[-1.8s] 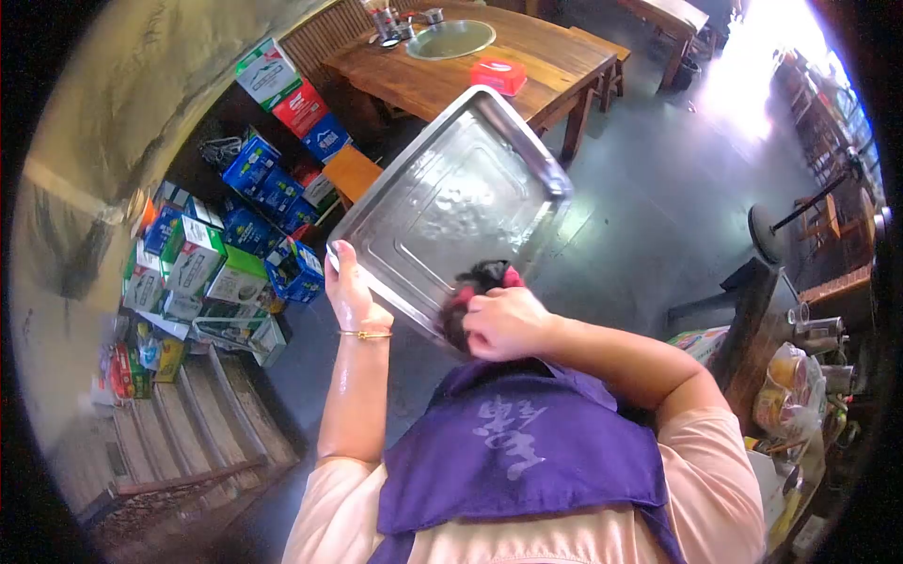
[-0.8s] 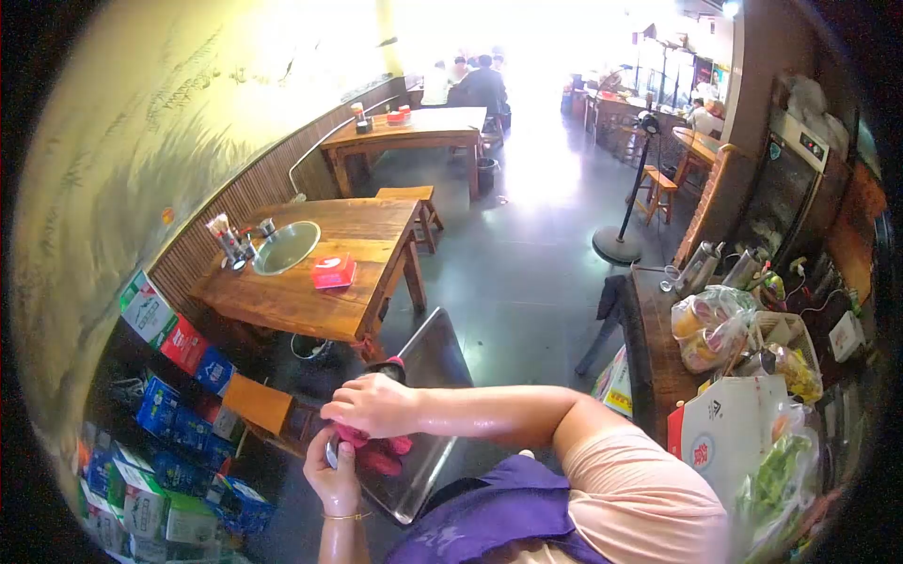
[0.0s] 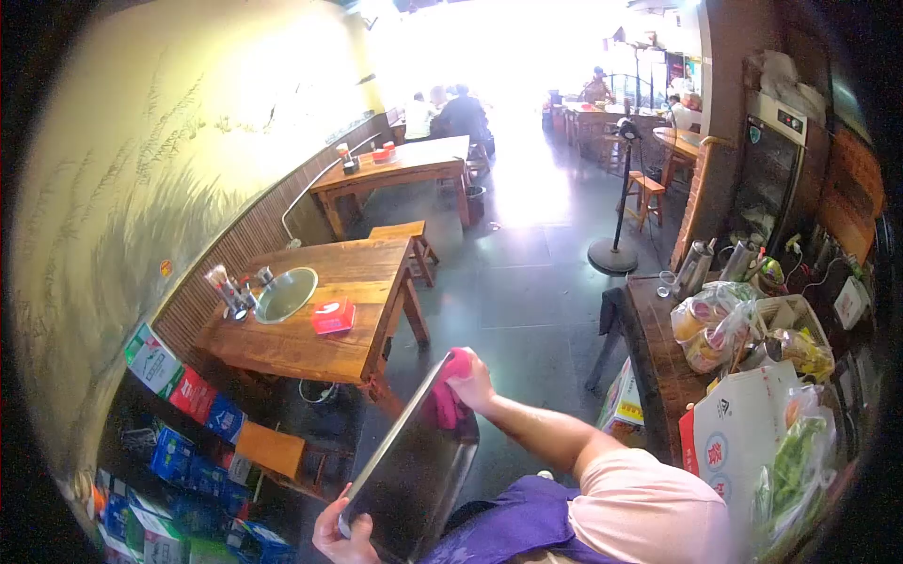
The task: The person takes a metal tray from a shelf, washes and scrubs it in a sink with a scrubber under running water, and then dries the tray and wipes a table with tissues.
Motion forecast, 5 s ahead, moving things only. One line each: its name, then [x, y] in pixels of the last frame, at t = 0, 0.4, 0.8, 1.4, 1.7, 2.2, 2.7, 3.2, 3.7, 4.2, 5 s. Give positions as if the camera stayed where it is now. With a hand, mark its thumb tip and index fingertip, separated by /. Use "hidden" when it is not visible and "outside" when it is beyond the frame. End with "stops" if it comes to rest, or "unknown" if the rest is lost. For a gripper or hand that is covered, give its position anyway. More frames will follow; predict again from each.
rectangular metal tray: [412, 465] [407, 444] [446, 403] [501, 395] [510, 380] [472, 356] [469, 351] [461, 318] [446, 293] [495, 307] [420, 284]
pink and black cloth: [450, 384] [469, 408] [426, 375] [471, 372] [467, 341] [520, 315] [525, 371] [518, 319] [528, 282] [531, 318] [458, 404]
left hand: [367, 519]/[342, 498] [349, 509]/[324, 492] [408, 444]/[384, 420] [461, 404]/[453, 385] [454, 412]/[451, 389] [442, 419]/[425, 383] [440, 420]/[417, 379] [422, 400]/[413, 364] [427, 412]/[398, 375] [471, 419]/[437, 377] [420, 372]/[395, 350]
right hand: [443, 372]/[452, 355] [463, 398]/[467, 379] [428, 356]/[424, 353] [449, 349]/[446, 345] [464, 325]/[457, 305] [518, 301]/[524, 284] [516, 364]/[518, 352] [515, 299]/[528, 282] [529, 262]/[539, 240] [531, 299]/[528, 292] [453, 396]/[444, 394]

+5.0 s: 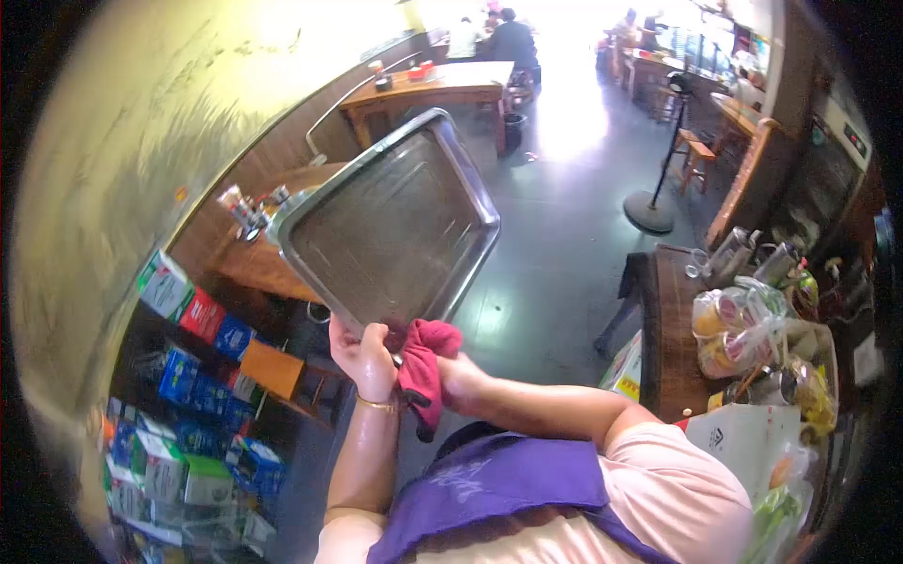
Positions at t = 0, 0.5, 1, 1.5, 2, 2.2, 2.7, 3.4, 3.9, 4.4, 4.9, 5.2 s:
rectangular metal tray: [391, 230] [352, 306] [357, 314] [381, 289] [419, 346] [447, 378] [442, 351] [442, 287] [431, 293] [507, 306] [481, 287] [366, 331]
pink and black cloth: [423, 367] [305, 284] [387, 240] [429, 364] [515, 312] [550, 349] [425, 272] [462, 250] [513, 225] [643, 247] [677, 334] [675, 350]
left hand: [378, 331]/[354, 303] [349, 376]/[330, 359] [354, 392]/[323, 361] [352, 382]/[335, 349] [348, 394]/[362, 377] [344, 384]/[374, 375] [357, 369]/[387, 361] [343, 353]/[375, 325] [340, 359]/[369, 335] [413, 335]/[448, 329] [401, 324]/[428, 313] [315, 399]/[332, 375]
right hand: [418, 357]/[410, 352] [397, 276]/[392, 250] [416, 237]/[418, 224] [440, 384]/[441, 375] [510, 344]/[509, 337] [516, 347]/[516, 338] [428, 335]/[419, 296] [410, 307]/[407, 269] [509, 236]/[507, 222] [585, 295]/[590, 289] [671, 348]/[679, 332] [672, 352]/[681, 337]

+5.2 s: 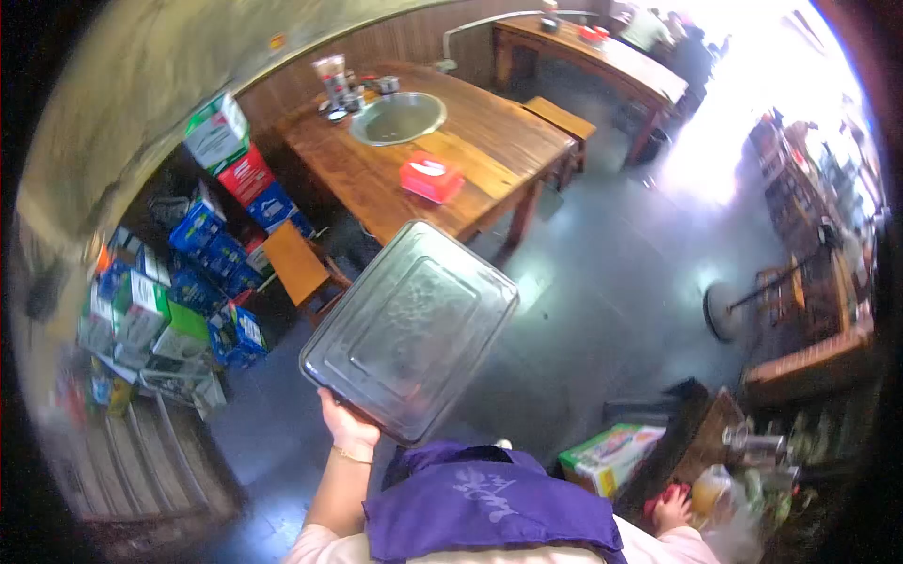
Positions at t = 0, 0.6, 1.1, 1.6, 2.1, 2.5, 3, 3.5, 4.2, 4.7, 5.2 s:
rectangular metal tray: [411, 331] [266, 260] [288, 195] [321, 125] [327, 104] [300, 116] [284, 140] [286, 136] [275, 145] [268, 144] [274, 134]
wad of white tissues: hidden hidden [422, 150] [410, 187] [420, 178] [455, 99] [386, 150] [348, 177] [338, 162] [418, 115] [395, 106]
left hand: [319, 384]/[350, 363] [221, 312]/[241, 297] [240, 231]/[258, 225] [273, 142]/[288, 143] [280, 117]/[294, 119] [258, 132]/[272, 134] [243, 151]/[257, 156] [243, 149]/[257, 151] [231, 159]/[246, 161] [228, 154]/[241, 156] [235, 143]/[247, 147]
right hand: [660, 500]/[676, 490] [434, 246]/[432, 218] [430, 146]/[429, 148] [429, 173]/[430, 171] [439, 170]/[443, 158] [442, 111]/[446, 113] [375, 154]/[397, 142] [351, 184]/[352, 172] [332, 178]/[345, 162] [400, 126]/[419, 116] [383, 119]/[400, 105]

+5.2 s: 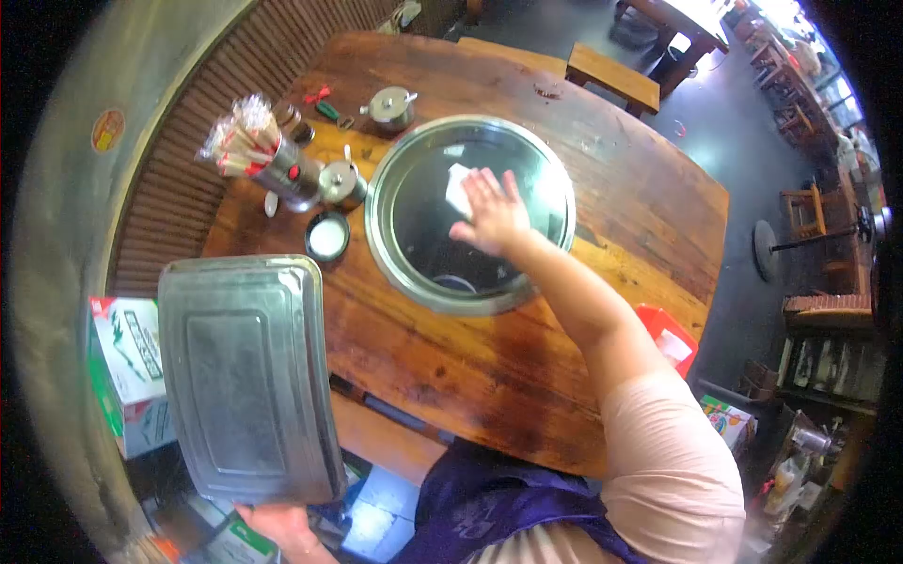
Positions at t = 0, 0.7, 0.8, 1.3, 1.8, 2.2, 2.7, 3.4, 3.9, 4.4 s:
rectangular metal tray: [248, 381] [273, 270] [282, 257] [314, 249] [427, 254] [344, 247] [321, 257] [350, 235] [217, 379] [245, 406]
wad of white tissues: [461, 189] [507, 65] [530, 61] [727, 210] [759, 257] [539, 165] [672, 137] [710, 233] [578, 166] [363, 328]
left hand: [232, 492]/[244, 460] [275, 394]/[255, 382] [277, 381]/[259, 370] [320, 404]/[293, 381] [333, 405]/[366, 362] [292, 401]/[313, 360] [274, 383]/[294, 355] [300, 397]/[309, 363] [248, 513]/[256, 481] [264, 513]/[270, 485]
right hand: [452, 232]/[468, 181] [484, 91]/[503, 67] [506, 84]/[528, 63] [704, 213]/[722, 212] [752, 253]/[744, 245] [533, 169]/[533, 170] [661, 141]/[667, 142] [698, 242]/[702, 241] [584, 175]/[588, 175] [379, 340]/[376, 329]

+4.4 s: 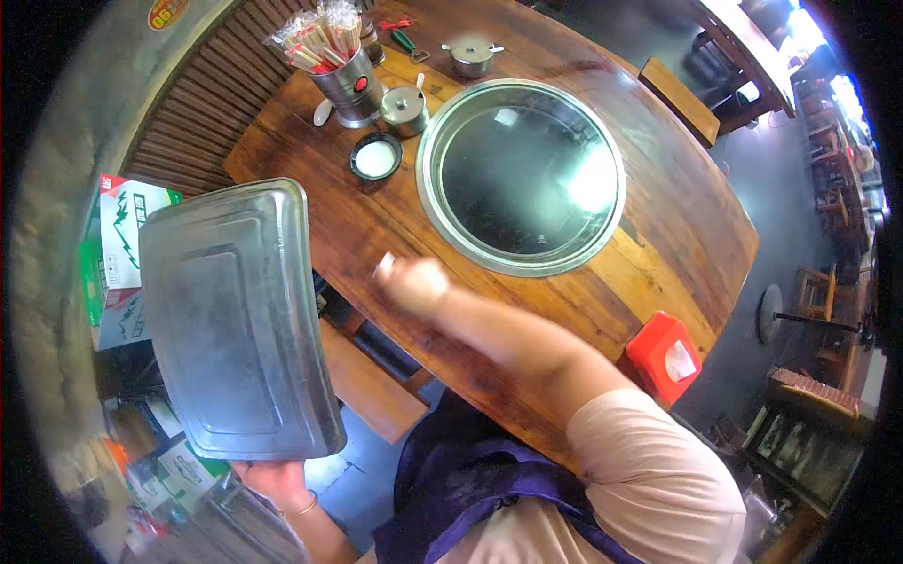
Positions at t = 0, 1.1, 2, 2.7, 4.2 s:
rectangular metal tray: [237, 321] [262, 334] [601, 261] [561, 421] outside
wad of white tissues: [385, 265] [418, 313] [648, 444] [612, 410] [612, 410]
white tissue sheet: hidden hidden hidden [752, 398] [724, 562]
left hand: [230, 443]/[243, 413] [221, 441]/[236, 411] [453, 355]/[490, 320] [474, 554]/[499, 503] outside/[552, 556]
right hand: [396, 283]/[395, 270] [435, 330]/[438, 329] [656, 444]/[653, 442] [759, 381]/[755, 376] outside/[718, 558]

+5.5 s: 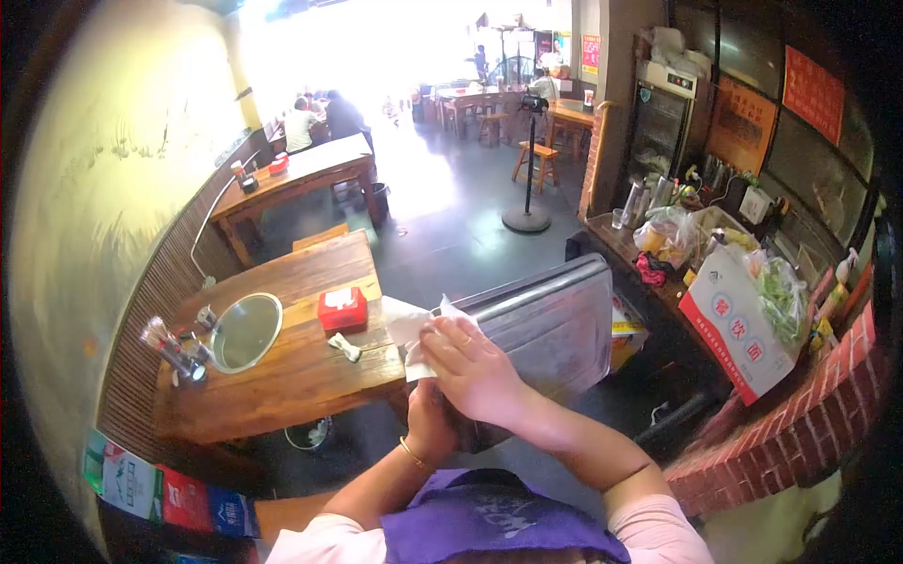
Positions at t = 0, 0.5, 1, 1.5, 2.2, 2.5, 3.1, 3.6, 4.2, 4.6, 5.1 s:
rectangular metal tray: [536, 336] [512, 332] [484, 314] [444, 292] [368, 194] [384, 215] [438, 256] [434, 263] [435, 294] [427, 293] [486, 371]
white tissue sheet: [427, 333] [481, 394] [494, 262] [536, 179] [524, 284] [570, 283] [473, 232] [474, 250] [475, 276] [571, 335] [620, 300]
left hand: [425, 371]/[452, 360] [416, 345]/[455, 343] [395, 333]/[435, 327] [363, 318]/[406, 312] [323, 300]/[349, 283] [301, 293]/[327, 274] [363, 313]/[393, 303] [355, 317]/[393, 310] [344, 336]/[383, 335] [302, 326]/[332, 327] [400, 367]/[414, 353]
right hand: [444, 378]/[432, 348] [498, 433]/[488, 411] [459, 335]/[477, 269] [528, 212]/[541, 182] [553, 275]/[538, 273] [595, 271]/[591, 263] [456, 273]/[464, 217] [397, 384]/[386, 349] [477, 289]/[475, 251] [588, 275]/[554, 303] [625, 277]/[626, 284]

